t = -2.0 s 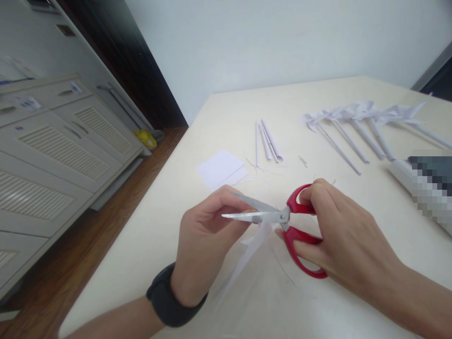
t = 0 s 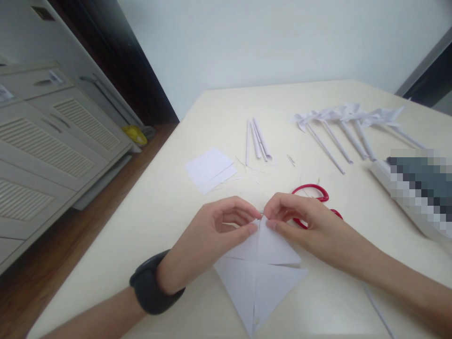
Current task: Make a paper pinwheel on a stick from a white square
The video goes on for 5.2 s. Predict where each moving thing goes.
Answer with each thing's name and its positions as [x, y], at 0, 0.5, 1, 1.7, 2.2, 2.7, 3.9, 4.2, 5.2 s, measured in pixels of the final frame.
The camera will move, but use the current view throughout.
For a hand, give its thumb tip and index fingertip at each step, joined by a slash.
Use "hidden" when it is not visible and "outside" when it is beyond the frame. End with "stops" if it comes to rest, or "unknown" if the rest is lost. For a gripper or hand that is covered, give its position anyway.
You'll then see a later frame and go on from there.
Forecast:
white paper square with diagonal cuts: [257, 264] [246, 242] [252, 244] [257, 266] [266, 272] [261, 269] [265, 274] [265, 271] [262, 276]
left hand: [258, 225]/[262, 221] [241, 214]/[240, 200] [247, 225]/[251, 210] [261, 229]/[266, 231] [260, 228]/[263, 235] [256, 225]/[264, 232] [259, 226]/[263, 231] [259, 226]/[262, 230] [260, 234]/[266, 238]
right hand: [273, 223]/[268, 227] [284, 210]/[284, 214] [279, 214]/[282, 221] [270, 225]/[268, 223] [271, 223]/[268, 221] [271, 226]/[263, 223] [282, 232]/[260, 231] [280, 230]/[261, 226] [271, 227]/[270, 231]

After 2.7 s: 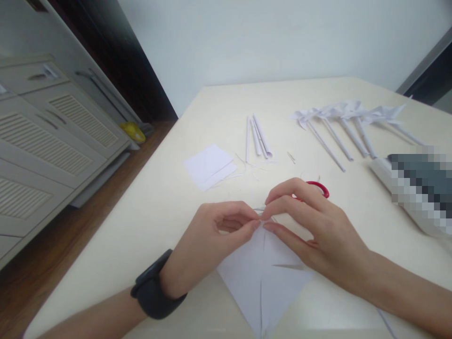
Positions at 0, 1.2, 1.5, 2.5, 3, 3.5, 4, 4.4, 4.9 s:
left hand: [257, 222]/[265, 228] [260, 222]/[265, 227] [261, 222]/[263, 226] [262, 230]/[268, 235] [261, 228]/[263, 230] [260, 225]/[262, 228] [262, 221]/[266, 227] [266, 230]/[266, 229] [265, 231]/[263, 231]
right hand: [273, 222]/[264, 220] [284, 228]/[262, 227] [282, 227]/[263, 222] [273, 224]/[271, 227] [274, 223]/[273, 229] [273, 223]/[271, 228] [274, 225]/[269, 226] [271, 227]/[266, 228] [273, 229]/[268, 230]

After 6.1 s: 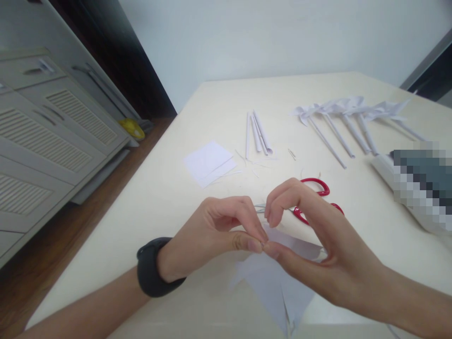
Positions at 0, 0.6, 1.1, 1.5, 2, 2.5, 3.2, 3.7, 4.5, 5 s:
red-handled scissors: [292, 207] [292, 207] [292, 207] [292, 207] [292, 207] [292, 207] [292, 207] [290, 204] [297, 194] [273, 210]
white paper square with diagonal cuts: [278, 273] [287, 280] [275, 303] [265, 290] [262, 284] [247, 276] [252, 258] [235, 234] [232, 231] [236, 234]
left hand: [268, 247]/[264, 247] [267, 248]/[257, 254] [269, 266]/[270, 266] [261, 238]/[261, 240] [265, 238]/[265, 243] [264, 242]/[259, 248] [260, 239]/[263, 240] [247, 219]/[251, 222] [242, 207]/[244, 211] [245, 215]/[246, 211]
right hand: [276, 246]/[276, 231] [273, 248]/[269, 234] [272, 261]/[266, 266] [274, 240]/[274, 240] [272, 239]/[270, 237] [270, 245]/[270, 242] [276, 239]/[274, 238] [308, 206]/[307, 201] [287, 212]/[298, 198] [274, 226]/[281, 206]

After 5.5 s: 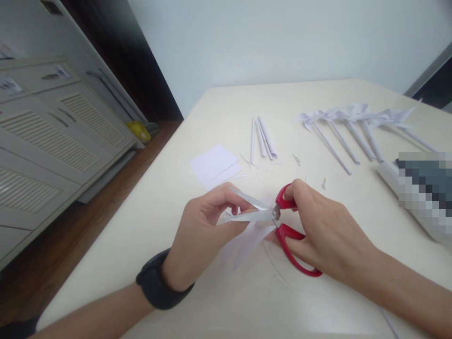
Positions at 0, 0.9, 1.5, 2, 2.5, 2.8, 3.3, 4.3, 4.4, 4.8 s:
red-handled scissors: [278, 215] [290, 188] stops
white paper square with diagonal cuts: [244, 237] [252, 225] [246, 223] [247, 244] [257, 243] [258, 246] [252, 231] [256, 235] [257, 235] [259, 237]
left hand: [252, 219]/[252, 215] [252, 217]/[256, 220] [254, 212]/[255, 217] [258, 230]/[260, 231] [259, 217]/[263, 196] [259, 223]/[259, 192] [251, 211]/[250, 189] [251, 215]/[254, 198] stops
right hand: [278, 227]/[290, 212] [356, 158]/[374, 173] [317, 182]/[317, 180] [272, 243]/[271, 226] [290, 229]/[278, 233] [296, 221]/[280, 234] [288, 211]/[288, 213] [292, 208]/[290, 212] [294, 207]/[290, 212] [290, 206]/[291, 206]

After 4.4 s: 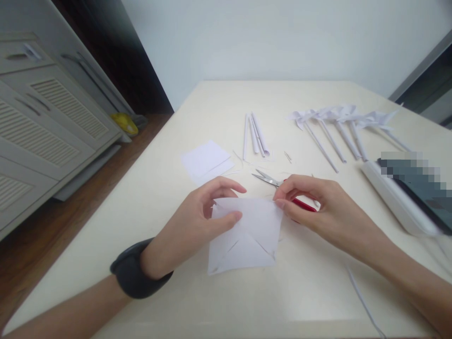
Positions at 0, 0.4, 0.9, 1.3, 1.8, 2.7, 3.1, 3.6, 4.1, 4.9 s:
white paper square with diagonal cuts: [246, 231] [248, 233] [254, 235] [250, 262] [255, 260] [249, 259] [249, 261] [252, 265] [249, 264] [252, 238]
left hand: [240, 212]/[245, 194] [242, 212]/[245, 195] [246, 221]/[253, 203] [259, 225]/[260, 236] [258, 225]/[261, 229] [254, 224]/[256, 230] [258, 224]/[256, 232] [260, 225]/[260, 231] [255, 220]/[253, 228] [251, 218]/[247, 208]
right hand: [283, 203]/[279, 208] [279, 202]/[280, 202] [284, 199]/[279, 205] [269, 215]/[263, 221] [269, 217]/[266, 223] [266, 220]/[263, 220] [269, 220]/[268, 220] [271, 218]/[268, 220] [267, 218]/[264, 210] [272, 218]/[277, 217]

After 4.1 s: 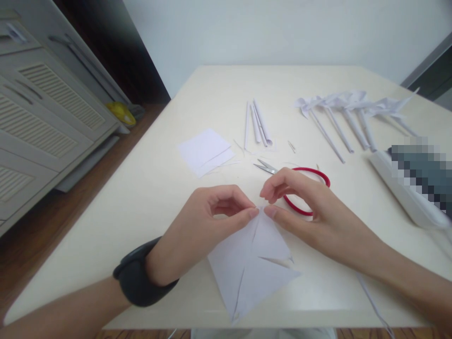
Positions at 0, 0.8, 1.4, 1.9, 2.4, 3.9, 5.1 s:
white paper square with diagonal cuts: [251, 255] [254, 229] [251, 212] [255, 212] [259, 221] [266, 232] [258, 198]
left hand: [258, 210]/[255, 219] [253, 209]/[249, 198] [254, 208]/[251, 193] [252, 211]/[256, 187] [255, 221]/[267, 191] [264, 232]/[278, 202] [249, 193]/[251, 182]
right hand: [270, 208]/[267, 200] [275, 209]/[281, 208] [284, 195]/[287, 202] [283, 195]/[286, 200] [279, 208]/[283, 214] [276, 212]/[278, 216] [302, 189]/[309, 193]

